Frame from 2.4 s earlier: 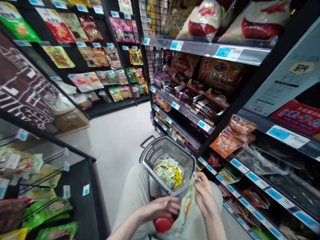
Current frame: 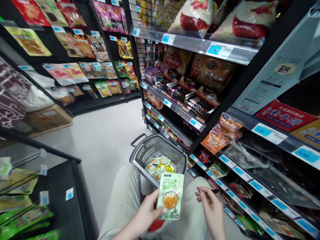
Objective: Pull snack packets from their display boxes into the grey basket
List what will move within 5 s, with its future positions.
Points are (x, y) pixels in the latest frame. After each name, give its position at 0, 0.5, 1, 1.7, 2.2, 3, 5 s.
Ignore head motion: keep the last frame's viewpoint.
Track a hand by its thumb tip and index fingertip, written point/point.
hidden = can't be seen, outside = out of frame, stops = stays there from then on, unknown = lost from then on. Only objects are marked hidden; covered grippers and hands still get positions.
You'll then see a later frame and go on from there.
light green snack packet: (170, 197) (170, 205) (160, 177) (160, 177) (160, 177) (160, 177) hidden
cream and green snack display box: (218, 169) (218, 169) (218, 169) (218, 169) (219, 168) (220, 172) (147, 203)
left hand: (167, 211)/(172, 190) (157, 208)/(164, 194) (130, 185)/(122, 176) (131, 183)/(122, 175) (130, 183)/(121, 176) (131, 183)/(121, 176) (155, 181)/(168, 183)
right hand: (199, 191)/(197, 191) (179, 200)/(179, 204) unknown

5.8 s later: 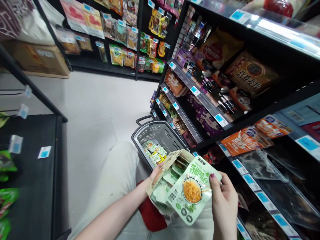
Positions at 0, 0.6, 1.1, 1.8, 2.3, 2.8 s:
light green snack packet: (194, 191) (195, 194) (195, 193) (238, 228) (237, 239) (233, 239)
right hand: (211, 173)/(210, 173) (213, 177)/(209, 177) (214, 177)/(211, 178) (233, 194)/(230, 195) (244, 206)/(233, 209) (246, 213)/(230, 211)

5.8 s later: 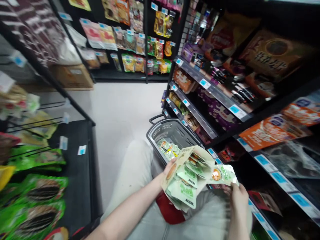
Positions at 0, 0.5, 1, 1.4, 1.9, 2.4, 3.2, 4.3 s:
light green snack packet: (221, 175) (178, 160) hidden hidden hidden hidden hidden hidden
light green snack packet: hidden hidden hidden (190, 170) (217, 201) (234, 209) (244, 219) (247, 221)

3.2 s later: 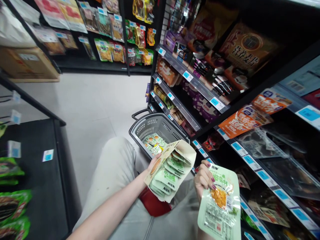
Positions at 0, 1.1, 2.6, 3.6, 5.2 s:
right hand: (215, 171)/(214, 168) (217, 176)/(214, 170) (221, 174)/(215, 170) (216, 174)/(214, 170) (191, 162)/(192, 164)

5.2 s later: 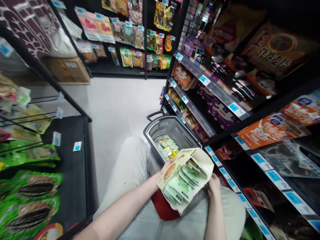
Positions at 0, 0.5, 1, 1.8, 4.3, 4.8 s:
cream and green snack display box: (186, 179) (188, 191) (186, 182) (182, 174) (183, 169) (182, 169)
left hand: (175, 159)/(187, 165) (177, 168)/(189, 171) (175, 160)/(187, 165) (175, 159)/(184, 165) (177, 158)/(187, 162) unknown

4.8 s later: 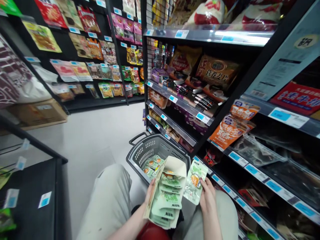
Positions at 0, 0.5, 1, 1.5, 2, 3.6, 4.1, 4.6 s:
cream and green snack display box: (167, 189) (166, 190) (167, 191) (167, 191) (167, 192) (167, 192) (168, 194) (173, 206)
light green snack packet: (195, 181) (194, 181) (194, 182) (194, 182) (194, 182) (216, 197) (190, 188) hidden
right hand: (200, 179)/(202, 177) (199, 178)/(201, 177) (199, 178)/(201, 177) (199, 178)/(201, 177) (199, 178)/(202, 177) (221, 184)/(206, 181) (192, 182)/(195, 184) (192, 174)/(190, 174)

